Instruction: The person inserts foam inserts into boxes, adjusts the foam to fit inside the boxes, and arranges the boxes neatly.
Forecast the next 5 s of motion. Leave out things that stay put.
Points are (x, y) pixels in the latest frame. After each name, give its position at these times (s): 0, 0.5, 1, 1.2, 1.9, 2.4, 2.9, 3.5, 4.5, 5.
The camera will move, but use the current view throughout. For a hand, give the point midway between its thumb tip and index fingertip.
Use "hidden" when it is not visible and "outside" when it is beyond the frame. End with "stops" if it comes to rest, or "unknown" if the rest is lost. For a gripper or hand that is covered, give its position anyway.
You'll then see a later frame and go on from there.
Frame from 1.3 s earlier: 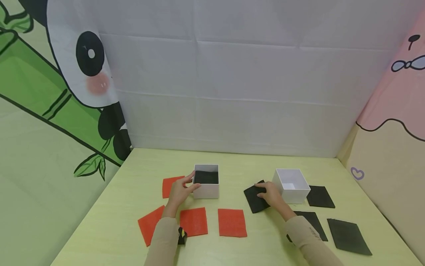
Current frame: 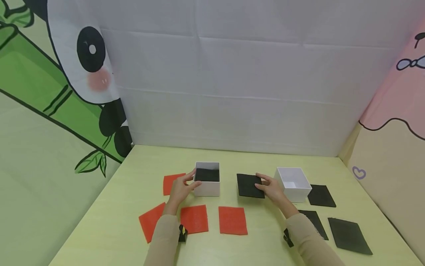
black foam square: (250, 185) (245, 180) (242, 176) (242, 174) (234, 170) (222, 171) (215, 171) (211, 170) (207, 172) (206, 172)
right hand: (249, 179) (245, 174) (243, 170) (243, 169) (235, 165) (224, 164) (217, 164) (213, 163) (208, 166) (205, 171)

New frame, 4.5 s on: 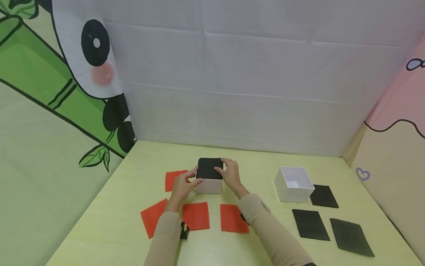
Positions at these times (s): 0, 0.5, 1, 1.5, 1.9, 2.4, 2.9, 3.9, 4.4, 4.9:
right hand: (211, 163) (208, 168) (201, 176) (199, 180) (203, 179) (203, 180) (203, 177) (223, 177) (236, 178) (245, 186)

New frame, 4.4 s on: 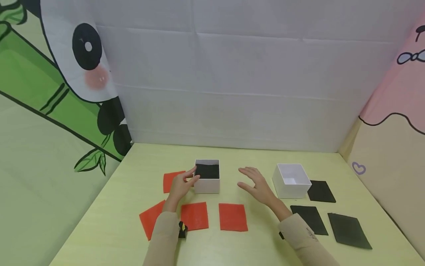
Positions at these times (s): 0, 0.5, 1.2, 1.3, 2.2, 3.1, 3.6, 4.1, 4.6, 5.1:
right hand: (233, 177) (242, 184) (258, 193) (262, 194) (286, 210) (295, 221) (296, 221) (297, 222) (299, 222) (302, 217)

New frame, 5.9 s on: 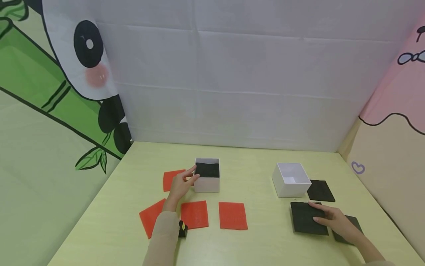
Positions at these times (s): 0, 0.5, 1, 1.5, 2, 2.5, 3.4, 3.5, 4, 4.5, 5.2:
black foam square: (309, 218) (303, 217) (294, 213) (285, 206) (276, 196) (265, 189) (245, 173) (243, 172) (231, 170) (224, 165) (214, 163)
right hand: (303, 210) (298, 209) (289, 204) (281, 199) (275, 190) (263, 182) (245, 167) (243, 167) (232, 165) (224, 161) (214, 157)

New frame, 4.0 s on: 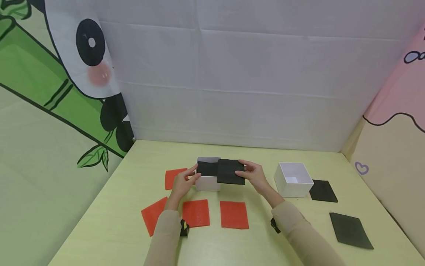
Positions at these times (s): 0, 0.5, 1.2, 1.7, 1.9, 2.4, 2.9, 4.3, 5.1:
black foam square: (230, 171) (223, 167) (213, 164) (209, 165) stops
right hand: (232, 166) (223, 162) (214, 158) (210, 160) (210, 162) (209, 166) stops

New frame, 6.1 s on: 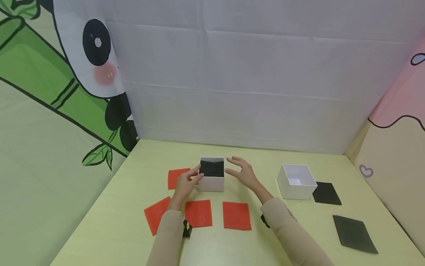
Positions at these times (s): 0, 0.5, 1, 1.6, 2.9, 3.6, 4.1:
right hand: (221, 164) (229, 169) (241, 175) (259, 183) (296, 200) (310, 207) (328, 211)

